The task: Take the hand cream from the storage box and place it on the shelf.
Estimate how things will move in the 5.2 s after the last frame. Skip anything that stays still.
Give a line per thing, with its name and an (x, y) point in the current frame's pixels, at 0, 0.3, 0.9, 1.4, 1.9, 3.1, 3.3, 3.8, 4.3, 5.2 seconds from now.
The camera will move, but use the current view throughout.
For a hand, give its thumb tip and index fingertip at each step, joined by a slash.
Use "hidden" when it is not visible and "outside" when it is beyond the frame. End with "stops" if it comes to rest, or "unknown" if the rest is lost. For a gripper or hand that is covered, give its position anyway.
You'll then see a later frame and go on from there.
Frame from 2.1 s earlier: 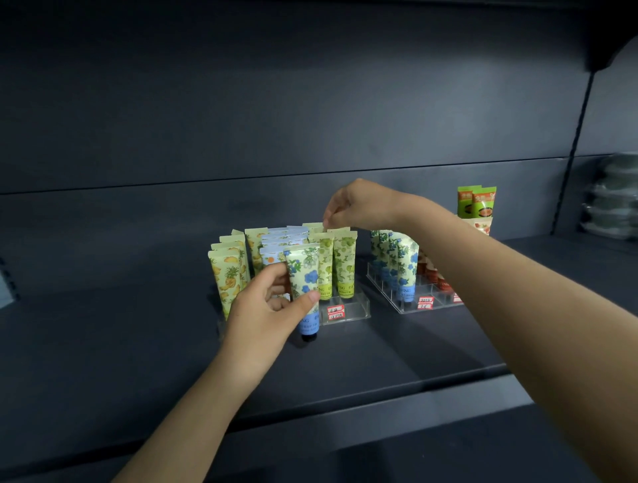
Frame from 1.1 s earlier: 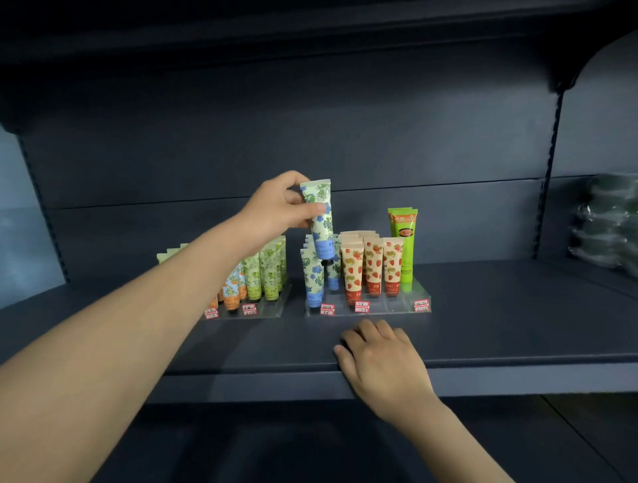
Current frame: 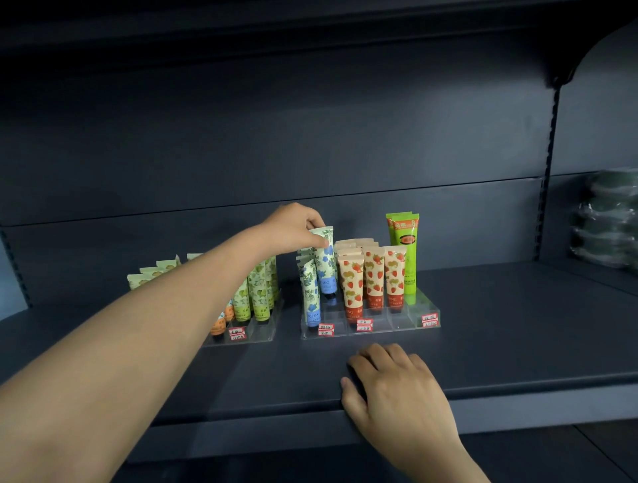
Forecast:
blue floral hand cream tube: (325, 261) (332, 273) (332, 286) (331, 285) (329, 296) stops
left hand: (329, 246)/(327, 238) (335, 255)/(332, 249) (335, 265)/(336, 257) (326, 247)/(328, 243) (278, 284)/(283, 270) outside outside outside outside outside
right hand: (346, 380)/(357, 381) (346, 381)/(358, 381) (346, 379)/(357, 381) (349, 379)/(361, 387) (341, 374)/(361, 367) outside outside outside outside outside

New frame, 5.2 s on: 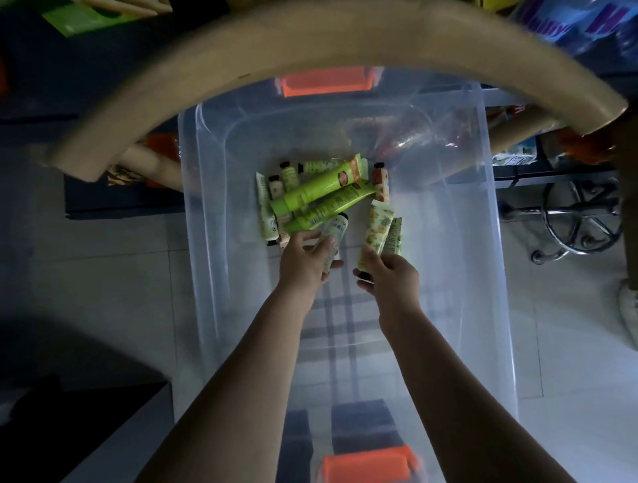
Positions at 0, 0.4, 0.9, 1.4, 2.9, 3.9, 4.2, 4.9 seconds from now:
yellow pineapple-print hand cream tube: (375, 237) (381, 236) (408, 191) hidden hidden hidden hidden hidden
left hand: (331, 236)/(321, 234) (328, 238)/(318, 240) (285, 201)/(271, 183) unknown
right hand: (366, 247)/(364, 258) (371, 248)/(370, 257) (395, 210)/(398, 232) unknown

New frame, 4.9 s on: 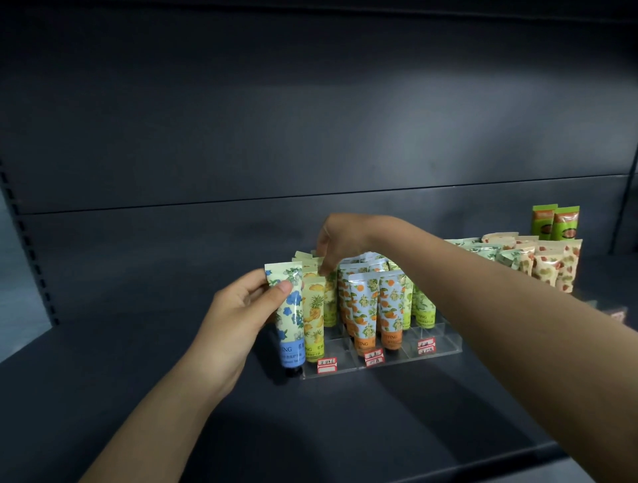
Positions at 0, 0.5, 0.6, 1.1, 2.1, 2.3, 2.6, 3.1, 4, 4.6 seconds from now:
blue floral hand cream tube: (288, 317) (287, 315) (287, 315) (296, 293) outside (616, 249) (583, 271) (545, 281) (548, 291) outside
left hand: (289, 285)/(302, 269) (288, 285)/(299, 270) (287, 284)/(298, 271) (298, 257)/(310, 246) outside (605, 224)/(606, 215) (576, 247)/(582, 241) (547, 256)/(539, 249) (545, 244)/(536, 243) (615, 339)/(584, 324)
right hand: (318, 275)/(317, 261) (317, 273)/(317, 261) (318, 270)/(319, 260) (345, 236)/(347, 238) outside outside outside outside outside outside

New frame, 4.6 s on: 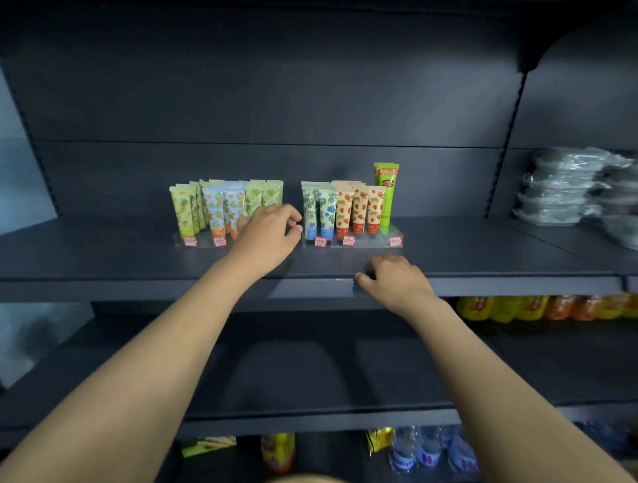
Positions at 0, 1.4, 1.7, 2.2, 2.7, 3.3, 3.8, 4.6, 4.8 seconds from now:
large lime-green hand cream tube: hidden outside outside outside outside outside outside (173, 326) (175, 276)
small green-patterned hand cream tube: hidden outside outside outside outside outside outside (265, 319) (273, 270)
left hand: (297, 222)/(299, 218) outside outside outside outside outside outside (172, 339)/(170, 319) (178, 285)/(172, 270)
right hand: (360, 270)/(372, 271) outside outside outside outside outside outside (241, 324)/(254, 317) (252, 270)/(274, 267)

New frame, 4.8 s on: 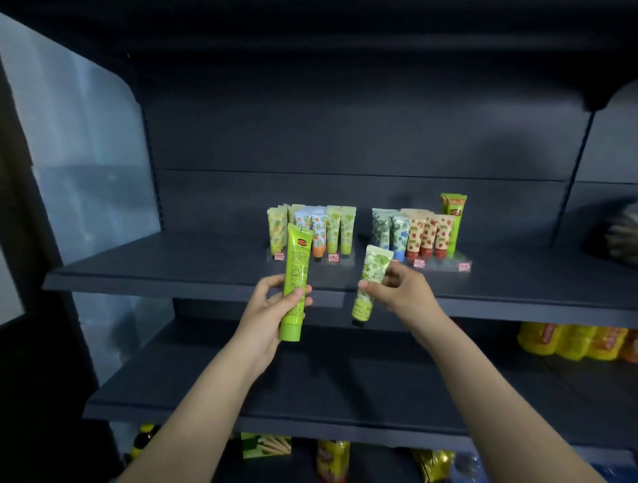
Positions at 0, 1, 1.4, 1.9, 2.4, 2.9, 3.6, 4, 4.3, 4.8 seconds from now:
large lime-green hand cream tube: (295, 283) (294, 232) (291, 231) (294, 232) (311, 221) (398, 212) (481, 200) (471, 206) (474, 206) (475, 214)
small green-patterned hand cream tube: (370, 284) (341, 234) (336, 236) (336, 237) (334, 231) stops
left hand: (303, 290)/(296, 277) (300, 243)/(290, 227) (297, 242)/(288, 227) (290, 227)/(290, 226) (308, 217)/(308, 212) (407, 214)/(405, 204) (493, 198)/(482, 188) (479, 203)/(474, 197) (484, 199)/(477, 185) (477, 195)/(478, 189)
right hand: (358, 282)/(371, 281) (331, 237)/(346, 233) (326, 239)/(341, 234) (327, 238)/(342, 231) (351, 236)/(363, 229) (433, 267)/(434, 254) (486, 278)/(493, 282) (489, 275)/(489, 276) stops

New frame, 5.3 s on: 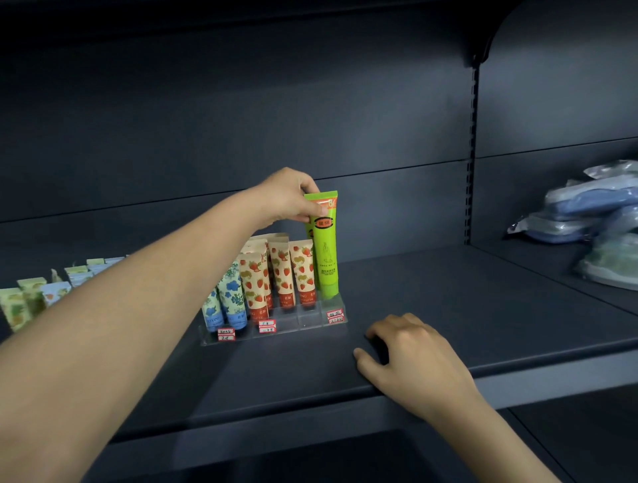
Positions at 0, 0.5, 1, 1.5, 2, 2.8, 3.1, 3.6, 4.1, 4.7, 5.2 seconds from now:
large lime-green hand cream tube: (325, 244) (324, 248) (324, 258) (322, 258) (319, 257) (319, 257) (319, 257) hidden hidden hidden hidden
left hand: (325, 216)/(321, 206) (329, 218)/(322, 209) (326, 225)/(319, 216) (323, 220)/(316, 209) (301, 210)/(292, 199) outside outside outside outside outside outside
right hand: (350, 336)/(359, 324) (351, 335)/(361, 326) (351, 334)/(359, 323) (348, 339)/(359, 326) (353, 344)/(372, 342) outside unknown

